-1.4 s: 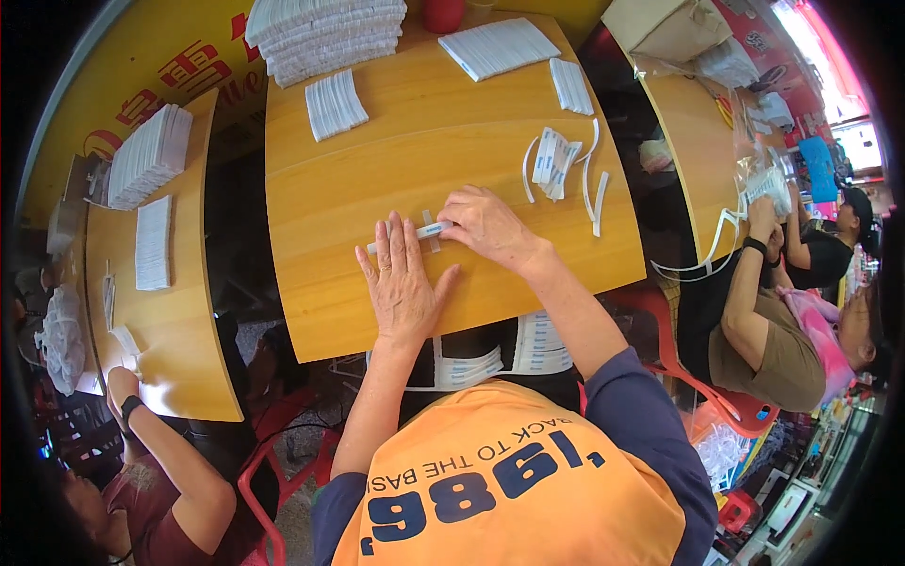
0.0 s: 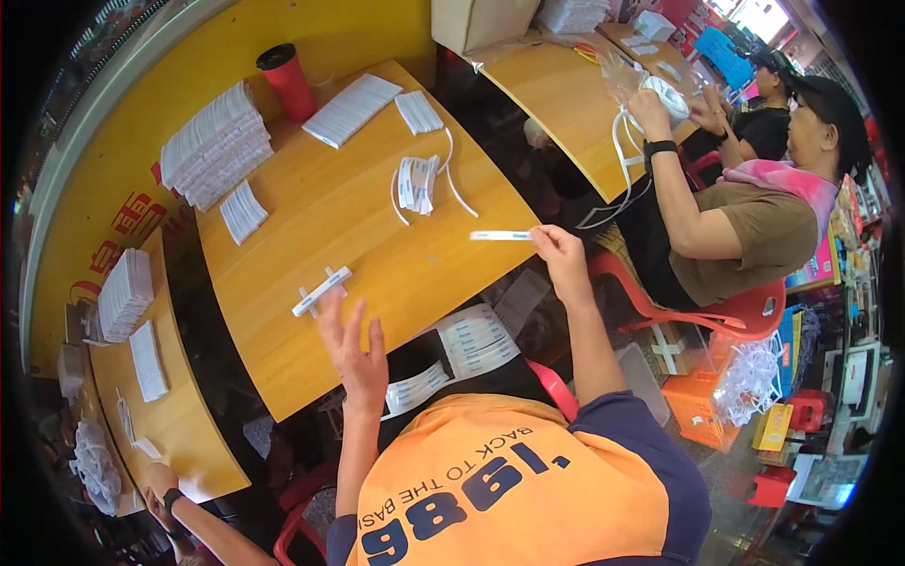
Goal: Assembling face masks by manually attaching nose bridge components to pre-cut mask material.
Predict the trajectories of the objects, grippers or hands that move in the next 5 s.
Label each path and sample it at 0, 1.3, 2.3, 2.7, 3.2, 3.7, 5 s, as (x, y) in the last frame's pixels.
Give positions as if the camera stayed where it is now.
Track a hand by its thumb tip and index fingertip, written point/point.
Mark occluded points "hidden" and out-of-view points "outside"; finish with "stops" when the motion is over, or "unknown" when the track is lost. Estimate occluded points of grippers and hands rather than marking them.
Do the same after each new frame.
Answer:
white strip with blue print: (503, 235) (362, 302) (320, 298) (323, 293) (332, 290) stops
white strip with blue print: (460, 194) (460, 194) (460, 194) (460, 194) (460, 194) (460, 187) (389, 330)
left hand: (376, 318)/(361, 298) (349, 308)/(355, 310) (333, 327)/(288, 318) (342, 327)/(300, 309) (377, 310)/(328, 279) (364, 310)/(319, 280) (381, 336)/(388, 346)
right hand: (531, 234)/(526, 233) (366, 310)/(361, 294) (334, 306)/(324, 294) (353, 280)/(338, 256) (359, 281)/(350, 263) (468, 206)/(475, 197) (407, 335)/(386, 320)

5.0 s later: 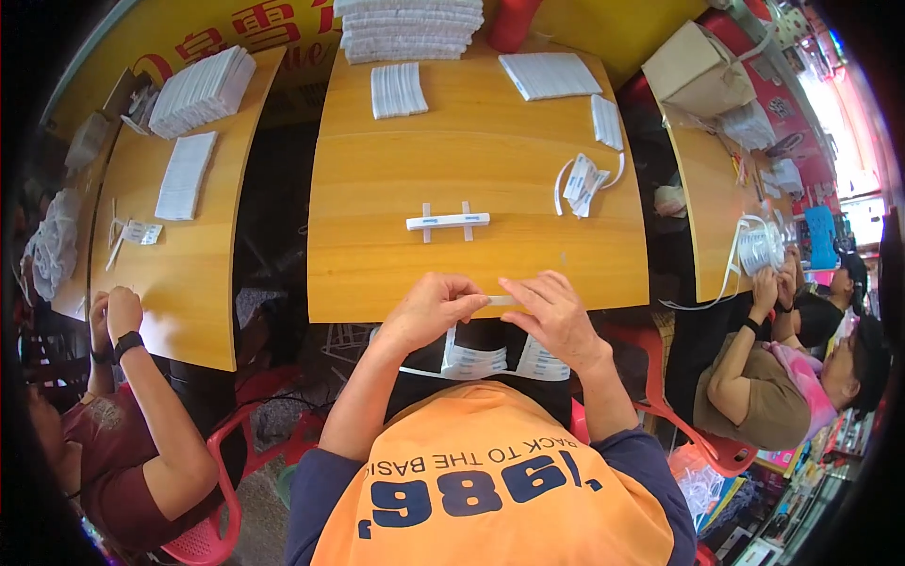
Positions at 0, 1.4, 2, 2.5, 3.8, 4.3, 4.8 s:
white strip with blue print: (499, 300) (444, 226) (446, 229) (438, 227) (448, 220) stops
white strip with blue print: (619, 171) (619, 171) (619, 171) (619, 171) (637, 200) (568, 298) (494, 268)
left hand: (485, 300)/(479, 311) (425, 254)/(384, 219) (426, 256)/(387, 219) (425, 240)/(427, 220) (404, 238)/(395, 220) (547, 288)/(547, 305) (475, 273)/(467, 267)
right hand: (511, 313)/(506, 290) (453, 233)/(450, 217) (450, 238)/(448, 222) (454, 236)/(453, 220) (629, 188)/(628, 189) (572, 302)/(581, 289) (504, 281)/(508, 264)

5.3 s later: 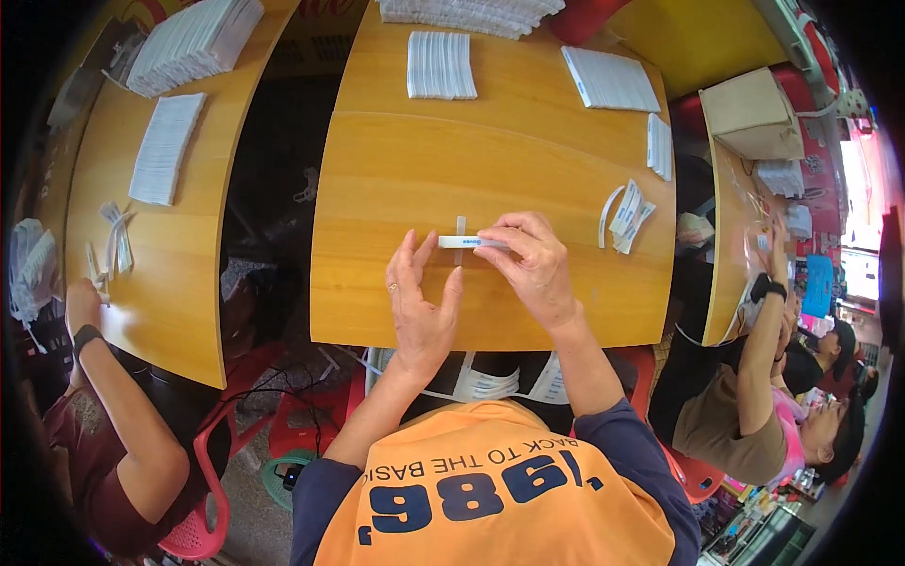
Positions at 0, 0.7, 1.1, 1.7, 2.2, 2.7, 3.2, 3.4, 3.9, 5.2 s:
white strip with blue print: (604, 214) (604, 214) (604, 214) (604, 214) (604, 214) (604, 214) (599, 206) (572, 218) (551, 314) (475, 242)
left hand: (455, 273)/(412, 232) (457, 275)/(419, 234) (451, 256)/(450, 222) (462, 251)/(467, 235) (415, 251)/(403, 217) (426, 272)/(411, 232) (485, 338)/(496, 314) (500, 341)/(509, 321) (538, 292)/(543, 289) (447, 272)/(408, 225)
right hand: (482, 252)/(488, 237) (478, 253)/(484, 237) (478, 253)/(484, 237) (520, 255)/(526, 239) (524, 255)/(536, 218) (556, 257)/(587, 215) (587, 232)/(593, 236) (578, 256)/(578, 257) (566, 349)/(561, 346) (483, 252)/(489, 236)

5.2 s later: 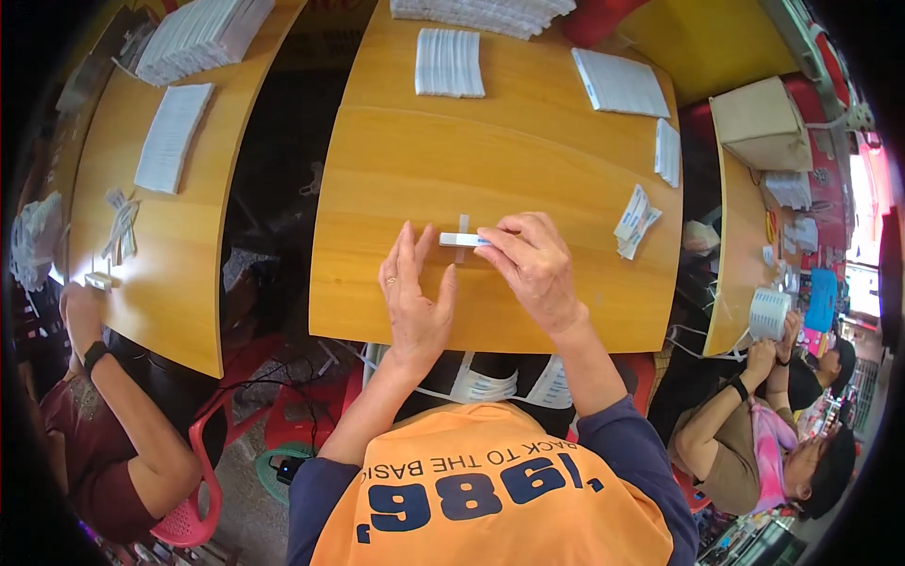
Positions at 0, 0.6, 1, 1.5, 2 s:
left hand: (448, 270)/(410, 222) (451, 273)/(417, 226) (449, 273)/(418, 227) (472, 286)/(471, 239) (474, 282)/(474, 235)
right hand: (484, 251)/(490, 235) (469, 251)/(473, 235) (468, 254)/(473, 237) (507, 257)/(512, 223) (505, 251)/(509, 229)

